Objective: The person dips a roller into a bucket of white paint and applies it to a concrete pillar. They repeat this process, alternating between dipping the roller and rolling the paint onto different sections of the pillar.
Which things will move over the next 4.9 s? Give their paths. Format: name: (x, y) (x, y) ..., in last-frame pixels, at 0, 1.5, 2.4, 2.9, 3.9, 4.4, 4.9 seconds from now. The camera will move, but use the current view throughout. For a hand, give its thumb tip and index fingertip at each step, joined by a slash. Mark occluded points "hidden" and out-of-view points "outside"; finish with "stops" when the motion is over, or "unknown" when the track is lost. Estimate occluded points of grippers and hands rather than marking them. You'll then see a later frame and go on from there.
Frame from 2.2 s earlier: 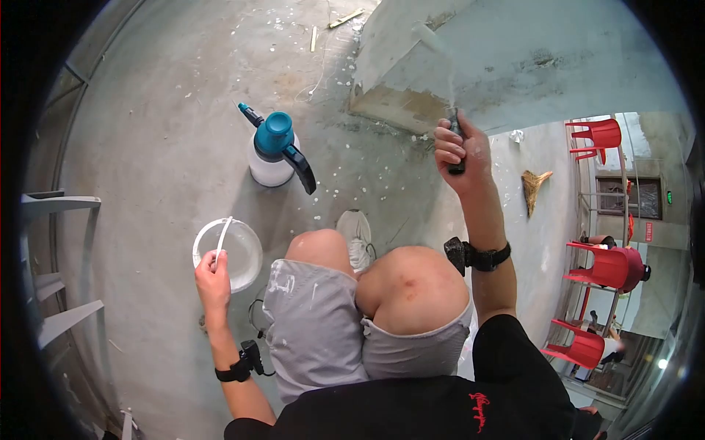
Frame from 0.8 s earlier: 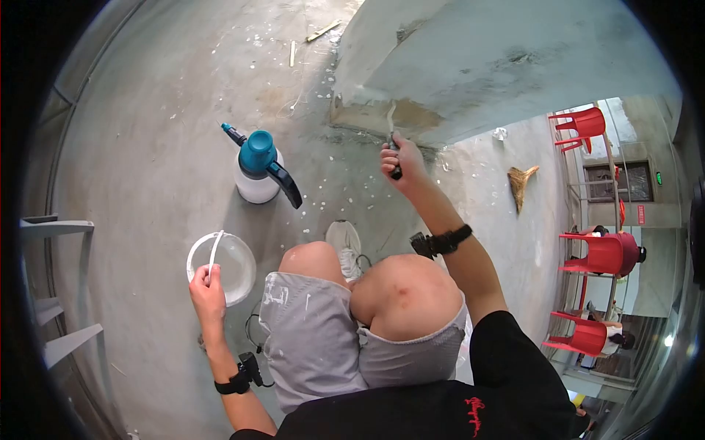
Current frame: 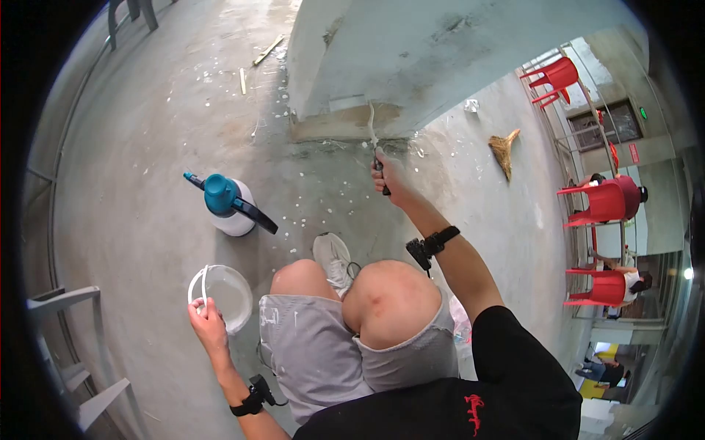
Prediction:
small paint roller with black handle: (372, 134) (483, 104) (429, 136) (448, 120) (377, 182) (453, 186) (503, 175)
white paint bucket: (220, 299) (222, 300) (221, 299) (222, 299) (218, 305) (205, 321) (171, 315)
left hand: (209, 297)/(206, 301) (204, 297)/(201, 298) (204, 294)/(200, 294) (207, 290)/(204, 292) (213, 298)/(214, 303) (183, 312)/(192, 324) (108, 362)/(112, 312)
right hand: (378, 148)/(375, 167) (487, 118)/(476, 137) (432, 149)/(426, 168) (458, 134)/(450, 155) (389, 196)/(393, 219) (462, 218)/(461, 231) (525, 212)/(533, 217)

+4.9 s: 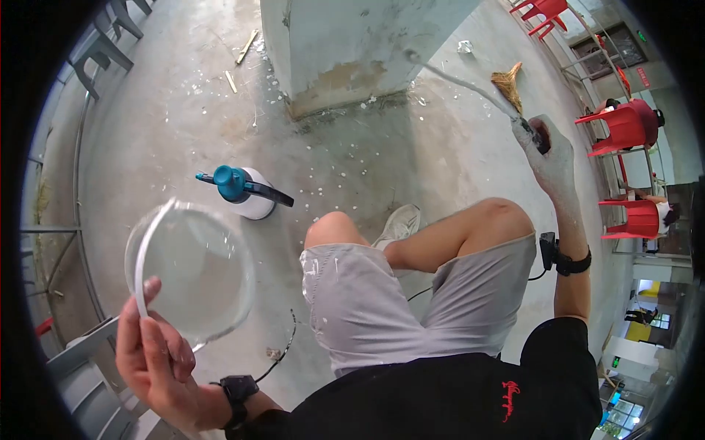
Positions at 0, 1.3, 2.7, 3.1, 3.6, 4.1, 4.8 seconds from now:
small paint roller with black handle: (485, 96) (412, 129) (417, 143) (417, 133) (467, 114) (482, 109) (500, 98)
white paint bucket: (189, 273) (388, 140) (394, 154) (387, 141) (372, 133) (363, 137) (358, 141)
left hand: (139, 319)/(143, 283) (401, 93)/(402, 102) (411, 98)/(403, 125) (384, 84)/(391, 97) (359, 79)/(364, 83) (346, 86)/(351, 88) (342, 94)/(345, 95)
right hand: (517, 128)/(529, 132) (445, 136)/(464, 125) (452, 150)/(468, 144) (461, 139)/(473, 133) (506, 138)/(513, 127) (503, 130)/(506, 133) (516, 110)/(512, 123)

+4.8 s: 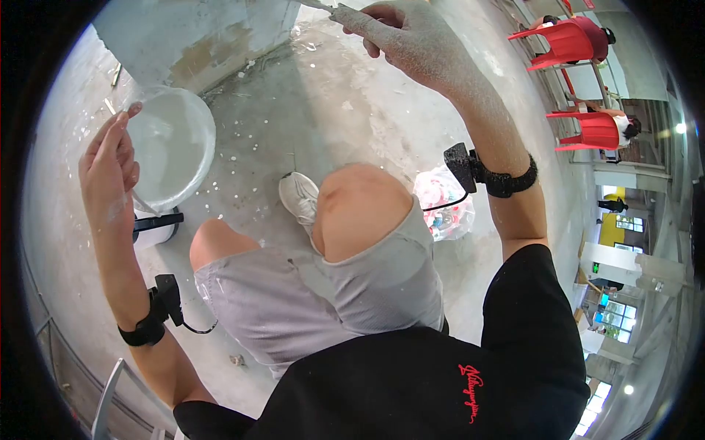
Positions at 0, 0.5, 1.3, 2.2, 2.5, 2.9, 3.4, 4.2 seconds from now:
small paint roller with black handle: (322, 7) (274, 23) (221, 68) (215, 76) (210, 84) (202, 85) (195, 86) (191, 108)
white paint bucket: (165, 148) (181, 146) (157, 185) (160, 177) (159, 178) (159, 180) stops
left hand: (123, 115)/(137, 107) (165, 126)/(176, 128) (162, 180)/(167, 177) (164, 181)/(171, 173) (163, 182)/(169, 175) (164, 184)/(170, 178) stops
right hand: (345, 11)/(362, 34) (303, 36)/(325, 51) (231, 80)/(237, 94) (227, 88)/(230, 106) (222, 95)/(229, 111) (214, 95)/(219, 113) (206, 93)/(210, 111) (200, 113)/(203, 126)

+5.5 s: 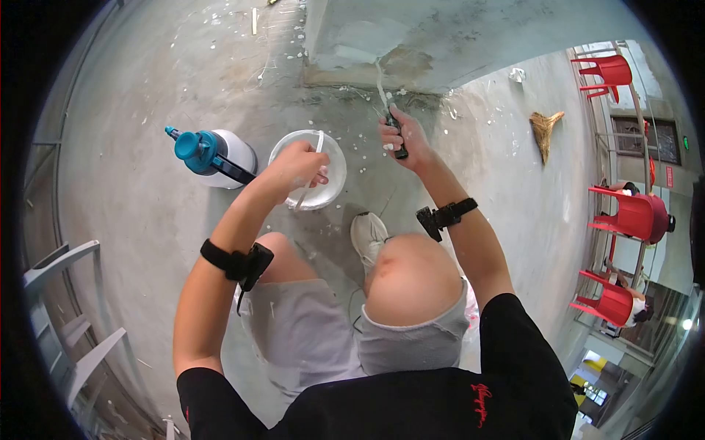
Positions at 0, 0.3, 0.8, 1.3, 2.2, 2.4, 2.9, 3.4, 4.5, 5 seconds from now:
small paint roller with black handle: (382, 93) (398, 93) (391, 91) (393, 91) (391, 93) (390, 93) (395, 92) (401, 95) (436, 93) (384, 105)
left hand: (327, 158)/(323, 164) (326, 147)/(298, 136) (403, 148)/(401, 144) (397, 143)/(400, 146) (299, 153)/(287, 135) (294, 159)/(282, 154) (301, 158)/(305, 168) (307, 169)/(306, 171) (297, 173)/(301, 162) (308, 159)/(304, 168)
right hand: (394, 106)/(387, 122) (410, 101)/(400, 117) (403, 103)/(394, 117) (403, 104)/(395, 118) (402, 103)/(392, 118) (401, 105)/(392, 119) (399, 109)/(387, 128) (408, 112)/(395, 132) (439, 110)/(426, 126) (388, 120)/(381, 139)

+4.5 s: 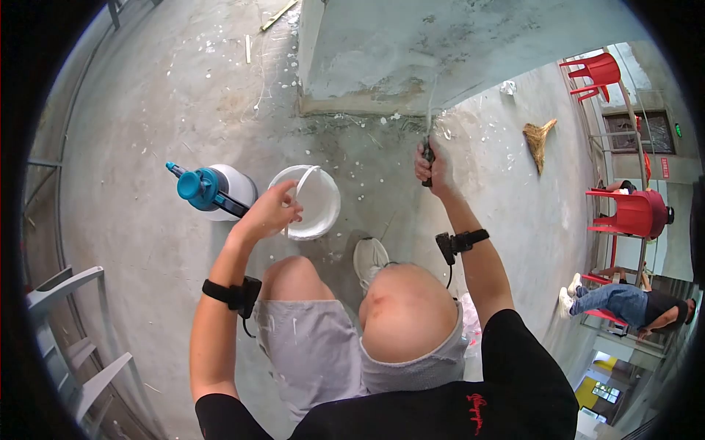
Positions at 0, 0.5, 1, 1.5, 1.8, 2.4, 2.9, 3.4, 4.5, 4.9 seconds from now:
small paint roller with black handle: (428, 119) (378, 134) (367, 124) (340, 127) (340, 138) (337, 136) (337, 134) (374, 117) (367, 123) (380, 116)
left hand: (297, 207)/(300, 196) (307, 194)/(304, 202) (303, 212)/(307, 199) (300, 217)/(303, 206) (298, 216)/(301, 206) (290, 216)/(296, 208) (296, 214)/(299, 209) (289, 213)/(293, 207) (291, 212)/(296, 204) (286, 215)/(299, 207)
right hand: (432, 136)/(420, 153) (383, 149)/(377, 168) (374, 143)/(369, 164) (351, 146)/(349, 168) (346, 148)/(342, 166) (340, 143)/(334, 159) (339, 139)/(335, 151) (386, 127)/(378, 141) (369, 131)/(364, 143) (391, 129)/(381, 151)

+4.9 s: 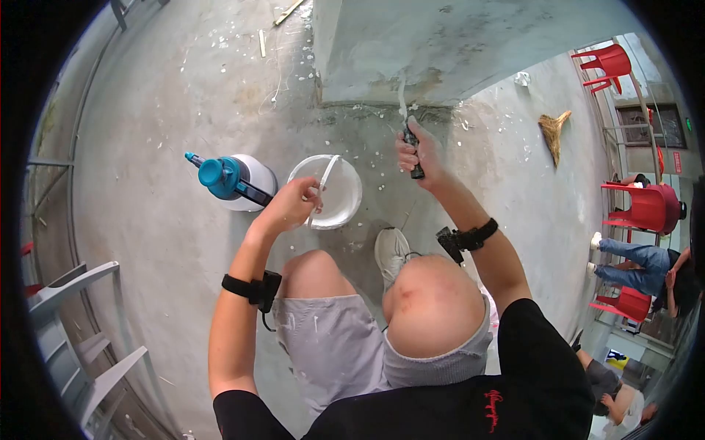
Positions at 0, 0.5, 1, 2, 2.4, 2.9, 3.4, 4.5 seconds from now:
small paint roller with black handle: (402, 104) (489, 51) outside (531, 70) (482, 90) (431, 125) (478, 95) (417, 119)
right hand: (413, 117)/(404, 139) (502, 72)/(484, 93) (579, 12)/(556, 22) (537, 98)/(517, 115) (488, 112)/(472, 129) (436, 133)/(432, 152) (484, 113)/(472, 135) (423, 128)/(417, 150)

